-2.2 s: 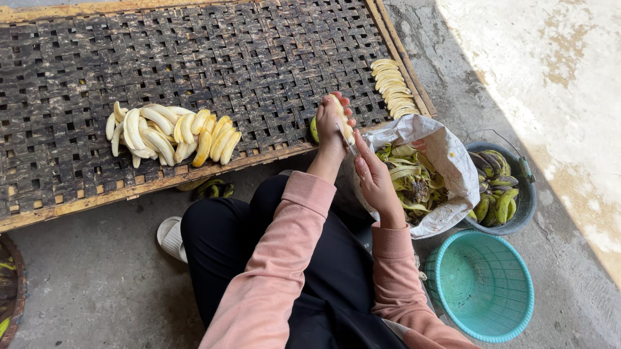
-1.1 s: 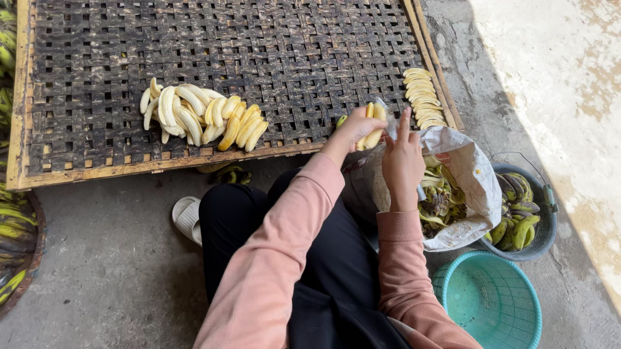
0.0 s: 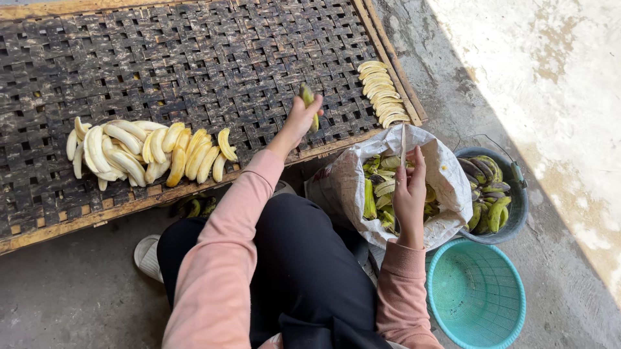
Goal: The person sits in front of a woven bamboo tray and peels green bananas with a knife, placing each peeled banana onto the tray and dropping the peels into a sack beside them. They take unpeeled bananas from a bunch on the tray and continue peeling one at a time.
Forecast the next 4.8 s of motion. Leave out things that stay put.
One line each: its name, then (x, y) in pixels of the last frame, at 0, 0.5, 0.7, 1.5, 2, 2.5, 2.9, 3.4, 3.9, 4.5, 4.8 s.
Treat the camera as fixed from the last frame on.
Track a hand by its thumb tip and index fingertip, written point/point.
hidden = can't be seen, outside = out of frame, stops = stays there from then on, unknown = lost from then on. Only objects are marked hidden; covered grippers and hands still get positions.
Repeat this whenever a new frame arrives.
kitchen knife: (404, 157) (402, 164) (404, 163) (423, 180) (434, 174) (426, 180) (417, 173) (423, 170) (432, 178) (408, 164) (411, 167)
small green banana: (310, 105) (380, 130) (380, 138) (382, 143) (402, 168) (368, 151) (391, 169) (385, 161) (390, 169) (383, 150) (386, 143)
left hand: (320, 92)/(316, 98) (382, 144)/(393, 133) (386, 151)/(396, 140) (379, 133)/(378, 120) (408, 170)/(403, 157) (377, 136)/(366, 129) (398, 175)/(394, 155) (386, 150)/(388, 149) (395, 148)/(393, 153) (373, 133)/(376, 131) (388, 141)/(390, 128)
right hand: (399, 167)/(417, 147) (403, 176)/(417, 147) (405, 172)/(414, 153) (426, 169)/(425, 166) (416, 167)/(415, 163) (412, 175)/(423, 159) (406, 164)/(407, 160) (416, 162)/(413, 160) (433, 165)/(426, 163) (396, 167)/(412, 159) (400, 163)/(409, 165)

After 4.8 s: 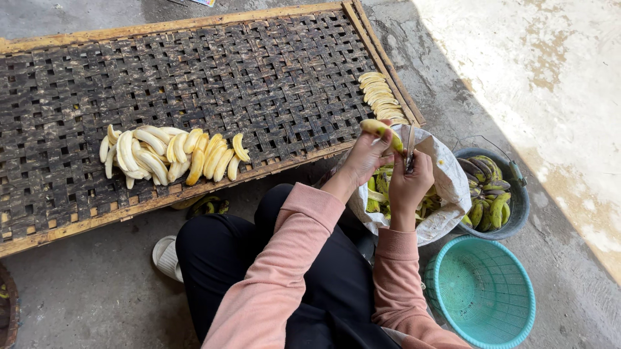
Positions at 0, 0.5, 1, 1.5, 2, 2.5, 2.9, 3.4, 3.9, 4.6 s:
kitchen knife: (408, 155) (449, 169) (383, 162) (398, 162) (356, 158) (324, 159) (323, 156) (331, 164) (344, 138) (558, 223)
small green banana: (384, 132) (388, 132) (381, 146) (368, 150) (338, 126) (315, 126) (322, 134) (330, 139) (314, 133) (193, 142)
left hand: (387, 134)/(389, 125) (385, 148)/(385, 122) (378, 129)/(374, 123) (369, 118)/(379, 120) (323, 105)/(330, 94) (296, 106)/(307, 101) (307, 110)/(318, 109) (323, 120)/(331, 115) (327, 119)/(326, 116) (213, 135)/(191, 115)
right hand: (398, 152)/(407, 153) (430, 169)/(449, 169) (372, 150)/(369, 156) (382, 153)/(382, 148) (357, 165)/(358, 140) (330, 170)/(328, 144) (330, 165)/(330, 139) (335, 155)/(333, 130) (337, 143)/(353, 110) (555, 223)/(579, 221)

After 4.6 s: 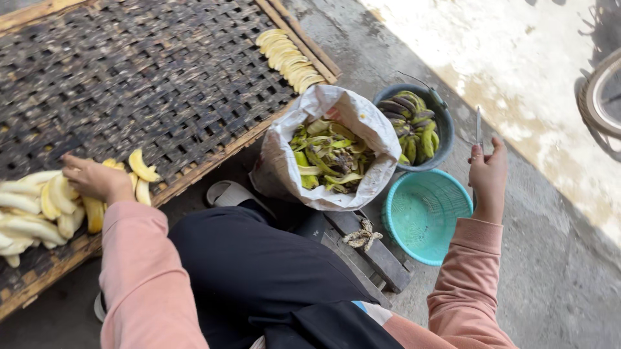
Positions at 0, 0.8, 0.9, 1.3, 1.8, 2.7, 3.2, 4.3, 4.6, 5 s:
kitchen knife: (477, 145) (432, 143) (430, 139) (449, 146) (350, 155) (308, 166) (366, 123) (347, 164) (321, 148) (379, 128)
small green banana: (73, 184) (94, 180) stops
green banana: hidden (439, 137) (436, 127) (428, 124) (320, 138) (300, 140) (300, 140) (267, 129) (282, 131) (300, 142)
left hand: (98, 165)/(54, 152) (307, 107)/(300, 97) (316, 106)/(311, 97) (354, 137)/(350, 129) (304, 126)/(313, 126) (288, 121)/(299, 119) (286, 123)/(307, 123) (258, 114)/(259, 111) (274, 118)/(281, 115) (320, 159)/(313, 142)
right hand: (474, 147)/(493, 138) (425, 147)/(444, 134) (425, 145)/(441, 134) (436, 130)/(434, 130) (347, 164)/(364, 130) (309, 174)/(313, 149) (365, 102)/(362, 101) (332, 141)/(344, 121) (306, 144)/(308, 142) (369, 123)/(371, 125)

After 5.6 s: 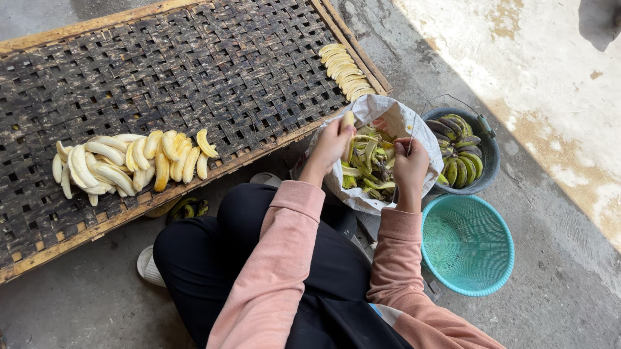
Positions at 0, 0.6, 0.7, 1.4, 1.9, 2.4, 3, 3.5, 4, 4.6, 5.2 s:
kitchen knife: (409, 147) (354, 151) (339, 151) (317, 148) (316, 144) (321, 83) (479, 181) (463, 146) (418, 158) (381, 121) (385, 152)
green banana: (347, 134) (318, 120) (312, 120) (308, 124) (316, 127) (258, 111) (228, 120) (205, 127) stops
green banana: hidden hidden hidden hidden hidden hidden hidden (448, 169) (390, 136) (372, 127) (356, 110)
left hand: (353, 128)/(353, 121) (300, 106)/(308, 95) (295, 105)/(305, 95) (287, 103)/(300, 100) (301, 113)/(309, 103) (262, 91)/(261, 88) (196, 114)/(172, 98) (292, 94)/(287, 84) (399, 137)/(389, 130) (377, 133)/(375, 113) (360, 115)/(361, 100)
right hand: (398, 144)/(398, 144) (358, 150)/(358, 125) (343, 156)/(342, 128) (321, 159)/(318, 133) (318, 147)/(314, 114) (317, 90)/(327, 49) (477, 144)/(479, 147) (448, 149)/(460, 147) (406, 152)/(414, 144) (383, 137)/(393, 118) (397, 131)/(377, 132)

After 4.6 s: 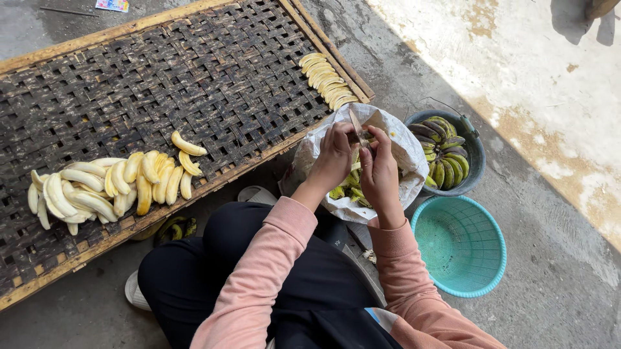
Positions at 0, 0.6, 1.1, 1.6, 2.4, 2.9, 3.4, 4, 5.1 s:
kitchen knife: (361, 134) (368, 162) (376, 158) (374, 156) (384, 152) (418, 131) (401, 138) (415, 131) (391, 146)
green banana: (353, 139) (335, 124) (330, 120) (320, 120) (347, 129) (369, 144) (371, 142) (345, 154) (313, 125)
left hand: (358, 144)/(354, 125) (340, 128)/(339, 114) (331, 121)/(329, 106) (320, 120)/(306, 108) (356, 139)/(358, 136) (359, 156)/(365, 150) (360, 151)/(362, 141) (351, 148)/(357, 138) (311, 116)/(308, 104)
right hand: (364, 149)/(372, 130) (378, 141)/(359, 143) (364, 153)/(374, 141) (363, 168)/(382, 144) (367, 154)/(375, 139) (410, 130)/(410, 132) (388, 131)/(381, 134) (403, 119)/(396, 123) (371, 143)/(375, 135)

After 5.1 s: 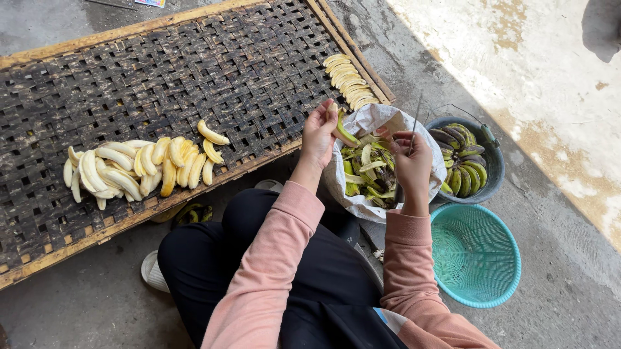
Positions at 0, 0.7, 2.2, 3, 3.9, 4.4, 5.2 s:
kitchen knife: (411, 145) (390, 140) (320, 147) (320, 138) (470, 182) (472, 154) (378, 141)
green banana: (336, 120) (362, 132) (311, 138) (296, 127) (251, 148) (230, 157) (230, 157)
green banana: hidden hidden hidden hidden (452, 180) (454, 175) (376, 148)
left hand: (335, 111)/(332, 100) (368, 133)/(368, 119) (304, 115)/(306, 113) (310, 117)/(308, 111) (236, 145)/(230, 138) (326, 103)/(324, 97) (371, 146)/(363, 132)
right hand: (392, 141)/(396, 133) (370, 147)/(374, 132) (321, 157)/(317, 135) (312, 139)/(315, 111) (458, 169)/(467, 165) (457, 151)/(466, 153) (380, 154)/(394, 128)

